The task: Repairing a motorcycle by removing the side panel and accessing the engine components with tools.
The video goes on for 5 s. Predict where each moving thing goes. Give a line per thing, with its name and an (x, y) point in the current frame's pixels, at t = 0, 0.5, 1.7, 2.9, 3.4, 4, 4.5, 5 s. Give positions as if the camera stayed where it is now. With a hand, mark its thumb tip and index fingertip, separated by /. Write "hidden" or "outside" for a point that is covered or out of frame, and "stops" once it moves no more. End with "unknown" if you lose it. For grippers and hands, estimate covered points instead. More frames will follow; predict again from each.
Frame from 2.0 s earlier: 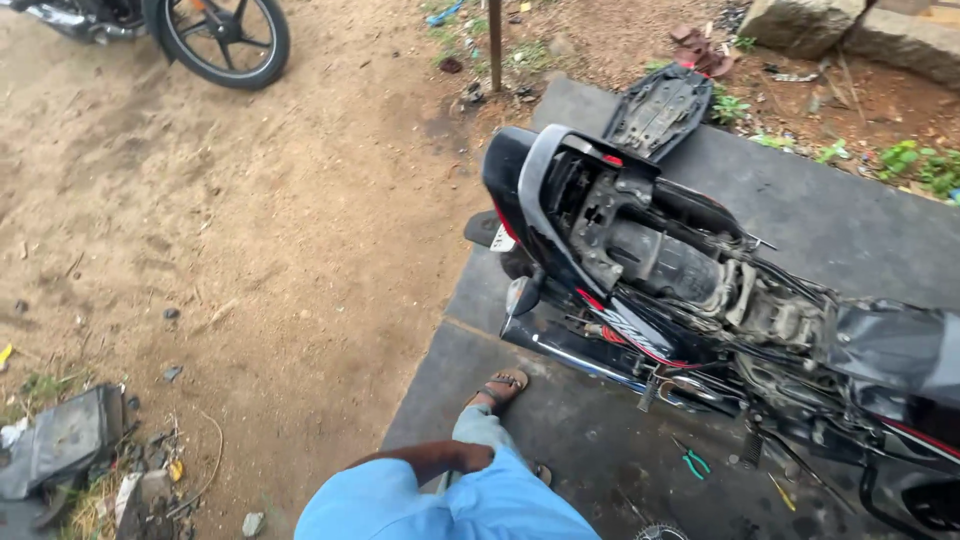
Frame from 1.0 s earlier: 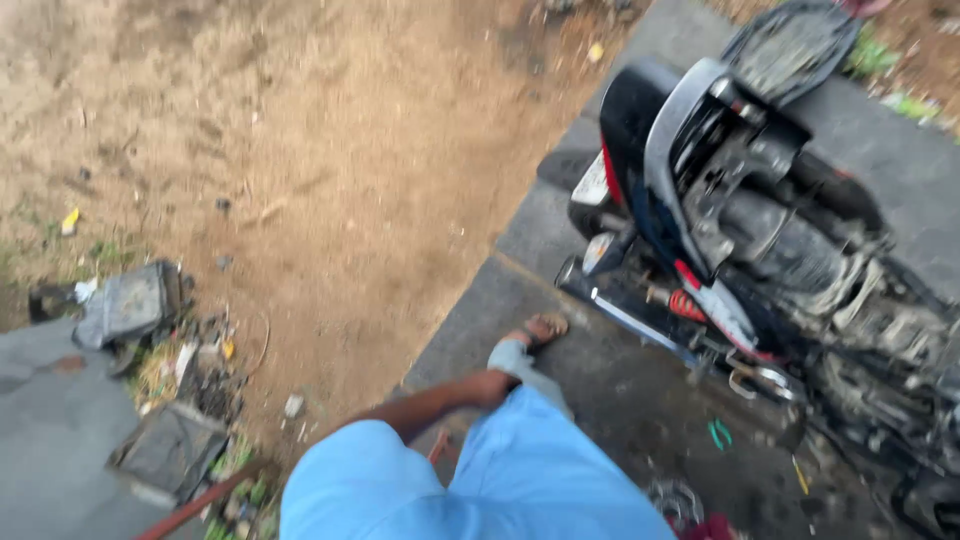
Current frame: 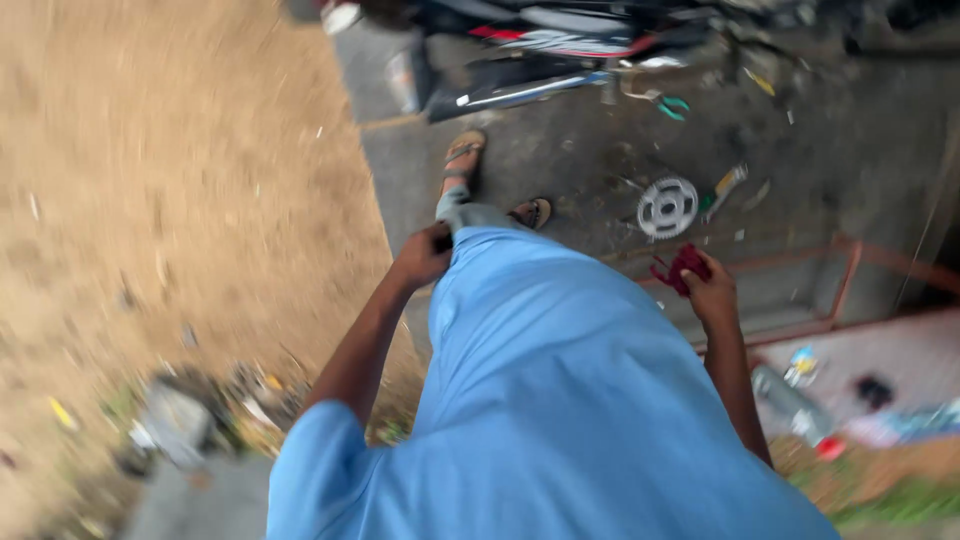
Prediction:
black motorcycle side panel with red and white stripes: hidden (731, 459) (722, 473) (739, 486) (721, 476) (744, 499) (676, 194) (88, 103)
maroon cloth rag: (684, 268) (586, 357) hidden (673, 441) (651, 420) (683, 495) (602, 395) (328, 59)
left hand: (455, 246)/(450, 238) (414, 172)/(428, 171) (557, 279)/(557, 260) (653, 305)/(654, 300) (600, 332)/(599, 328) (466, 283)/(467, 286) (289, 277)/(299, 269) outside/(55, 177)
right hand: (683, 271)/(696, 249) (589, 357)/(599, 349) (649, 432)/(652, 435) (703, 408)/(705, 429) (682, 404)/(677, 416) (734, 476)/(731, 485) (577, 334)/(599, 346) (345, 184)/(348, 182)

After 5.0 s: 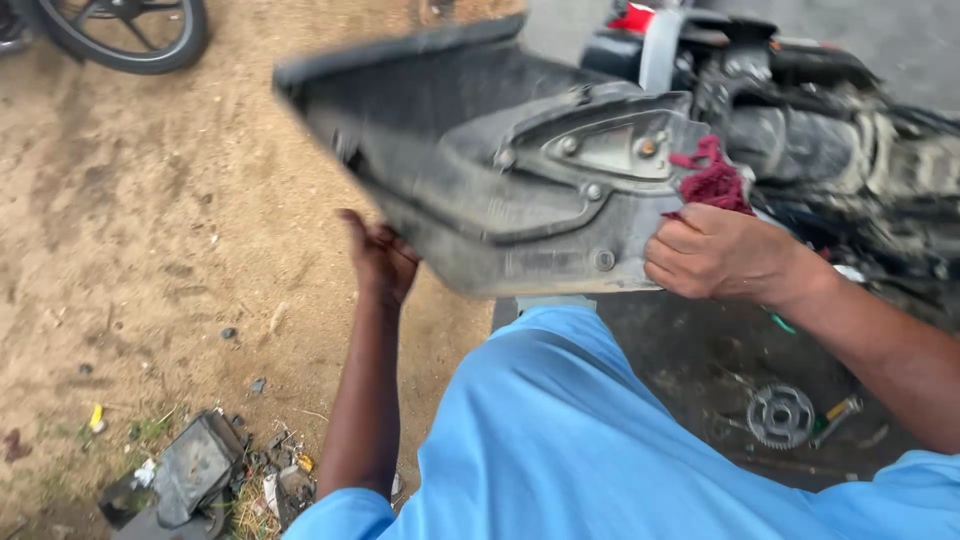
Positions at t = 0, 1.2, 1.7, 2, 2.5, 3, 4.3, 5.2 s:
black motorcycle side panel with red and white stripes: (502, 168) outside outside outside outside outside outside outside
maroon cloth rag: (714, 181) outside outside outside hidden hidden outside outside
left hand: (338, 214)/(400, 207) outside outside outside outside outside outside outside
right hand: (668, 263)/(677, 261) outside outside outside outside outside outside outside

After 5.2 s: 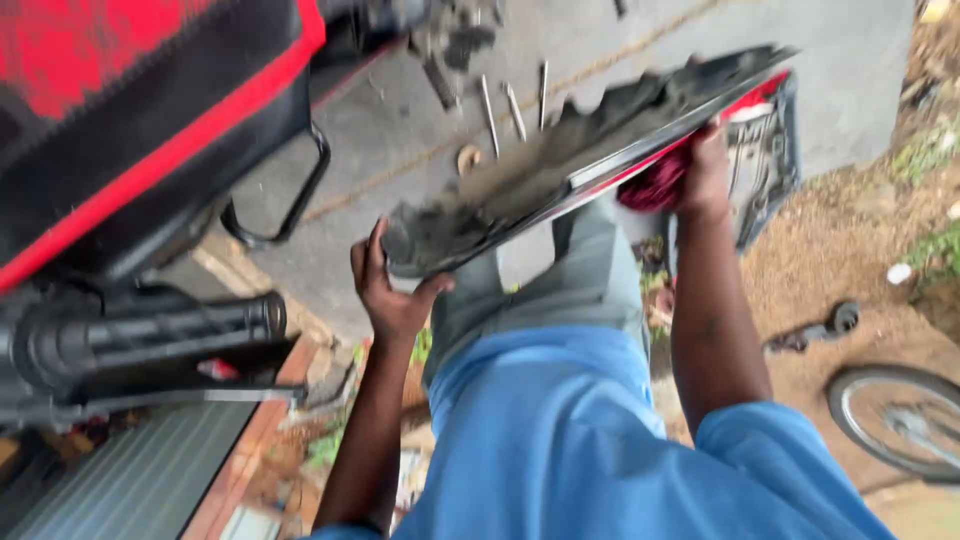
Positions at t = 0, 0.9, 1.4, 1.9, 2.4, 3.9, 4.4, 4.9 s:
black motorcycle side panel with red and white stripes: (585, 162) (507, 28) (506, 7) (482, 21) (480, 22) (471, 51) (515, 25) (490, 12)
maroon cloth rag: (654, 181) (576, 37) (568, 36) (577, 19) (567, 32) hidden hidden (566, 14)
left hand: (460, 283)/(381, 225) (411, 141)/(376, 99) (383, 103)/(364, 90) (375, 104)/(339, 63) (381, 95)/(339, 59) (412, 104)/(325, 81) (405, 97)/(355, 81) (381, 81)/(324, 86)
right hand: (710, 133)/(682, 88) (592, 17)/outside outside outside outside unknown

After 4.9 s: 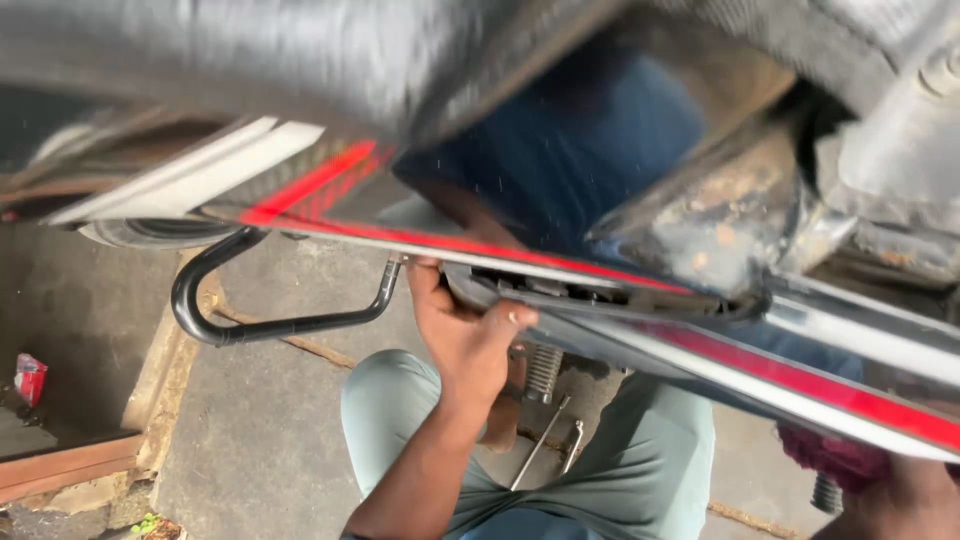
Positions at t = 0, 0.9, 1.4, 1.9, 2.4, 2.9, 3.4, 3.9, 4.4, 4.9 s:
black motorcycle side panel with red and white stripes: (758, 364) (798, 336) (792, 315) (786, 337) (858, 362) (832, 363) (743, 353) (782, 326) (730, 330) (730, 330)
maroon cloth rag: (830, 456) (822, 449) (826, 442) (817, 450) (872, 494) (855, 463) (842, 483) (889, 477) (591, 420) (569, 478)
left hand: (539, 300)/(462, 246) (628, 279)/(674, 286) (705, 342)/(648, 278) (699, 339)/(646, 263) (803, 350)/(764, 278) (815, 346)/(796, 320) (504, 307)/(467, 259) (569, 335)/(564, 311) (613, 416)/(610, 394) (579, 498)/(573, 494)
right hand: (949, 396)/outside (875, 410)/(938, 384) (852, 398)/(912, 368) (859, 421)/(943, 390) outside outside outside outside (683, 510)/(621, 452) outside

